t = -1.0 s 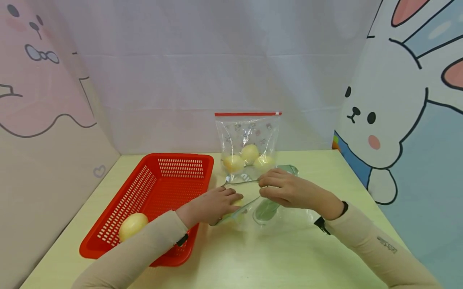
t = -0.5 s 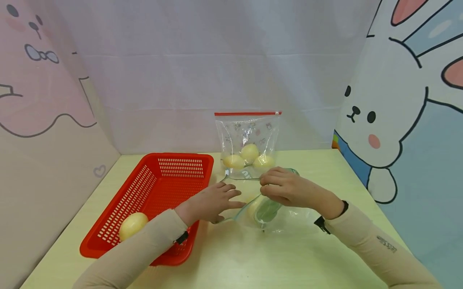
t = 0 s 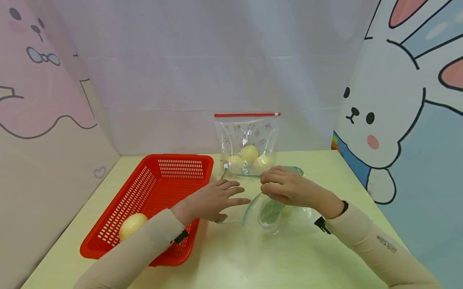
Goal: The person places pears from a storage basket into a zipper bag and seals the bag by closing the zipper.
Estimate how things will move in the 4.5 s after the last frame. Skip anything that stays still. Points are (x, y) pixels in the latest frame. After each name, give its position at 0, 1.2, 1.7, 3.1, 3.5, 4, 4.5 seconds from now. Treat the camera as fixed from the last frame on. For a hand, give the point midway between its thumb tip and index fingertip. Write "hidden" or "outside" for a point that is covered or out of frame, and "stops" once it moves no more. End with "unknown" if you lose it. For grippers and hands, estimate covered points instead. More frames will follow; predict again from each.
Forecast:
pale yellow pear: hidden (160, 239) (160, 239) (161, 230) (161, 223) (164, 207) (182, 200)
left hand: (237, 210) (183, 210) (167, 217) (169, 230) (169, 225) (171, 212) (189, 204)

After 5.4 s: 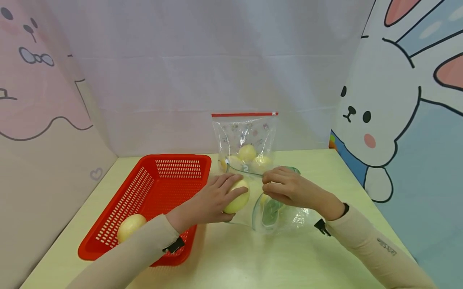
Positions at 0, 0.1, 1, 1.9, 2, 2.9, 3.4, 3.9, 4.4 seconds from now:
pale yellow pear: (234, 196) (234, 197) (241, 212) (262, 216) stops
left hand: (239, 203) (239, 205) (231, 213) (235, 210) (234, 211) (194, 199) (162, 201) (143, 214) (142, 222)

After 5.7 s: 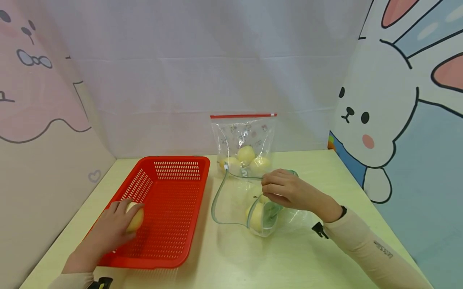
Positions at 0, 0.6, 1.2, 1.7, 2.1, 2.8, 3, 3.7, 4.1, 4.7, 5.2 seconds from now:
pale yellow pear: (130, 218) (142, 204) (174, 197) (201, 196) (219, 196) (231, 207) (228, 210) (232, 214) (237, 217) stops
left hand: (138, 220) (150, 209) (181, 203) (207, 204) (224, 204) (234, 212) (231, 213) (228, 224) (231, 224) (228, 230) (214, 227)

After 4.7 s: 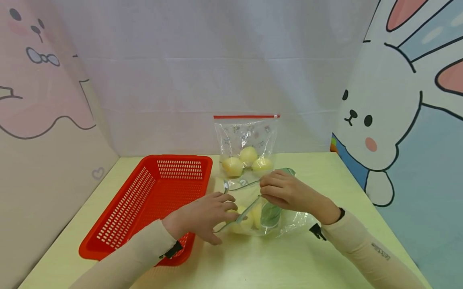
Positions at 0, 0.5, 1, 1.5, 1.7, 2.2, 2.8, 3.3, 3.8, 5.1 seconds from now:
clear bag with green zipper: (263, 207) (262, 206) (262, 205) (264, 203) (264, 201) (259, 190) (254, 176) (248, 173) (248, 177) (248, 181)
pale yellow pear: hidden hidden hidden (272, 199) (274, 195) (270, 188) (260, 190) (249, 190) (256, 196) (255, 197)
pale yellow pear: (263, 216) (263, 216) (263, 216) (269, 214) (270, 214) (272, 218) (259, 215) (249, 216) stops
pale yellow pear: (240, 219) (240, 219) (240, 219) (242, 208) (244, 204) (254, 195) (245, 192) (234, 194) (232, 198) (232, 199)
left hand: (229, 229) (216, 226) (213, 219) (215, 212) (215, 207) (211, 176) (213, 143) (219, 133) (225, 145) (236, 148)
right hand: (261, 197) (264, 193) (265, 192) (269, 187) (273, 181) (281, 160) (287, 141) (282, 133) (279, 140) (262, 162)

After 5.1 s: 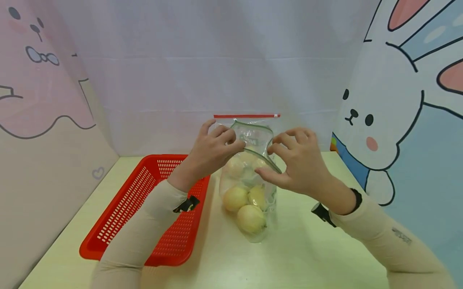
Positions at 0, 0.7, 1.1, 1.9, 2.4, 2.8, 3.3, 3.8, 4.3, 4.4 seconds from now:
pale yellow pear: (251, 218) (251, 218) (252, 219) (251, 219) (256, 220) (270, 218) (274, 216) stops
pale yellow pear: (235, 199) (236, 198) (237, 199) (236, 200) (237, 203) (241, 214) (247, 221) stops
left hand: (239, 148) (240, 141) (227, 121) (230, 121) (219, 125) (207, 134) (204, 140) (207, 141) stops
right hand: (265, 162) (269, 158) (270, 161) (270, 166) (284, 161) (302, 149) (301, 136) (302, 138) (292, 141) (288, 141)

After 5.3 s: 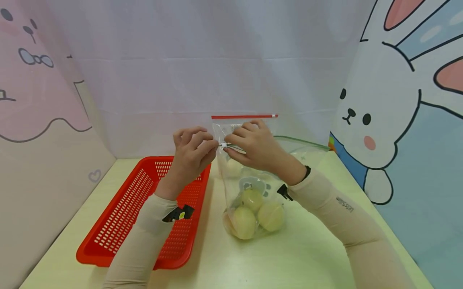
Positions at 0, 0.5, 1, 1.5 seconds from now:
right hand: (225, 146) (226, 148) (235, 146) (250, 145)

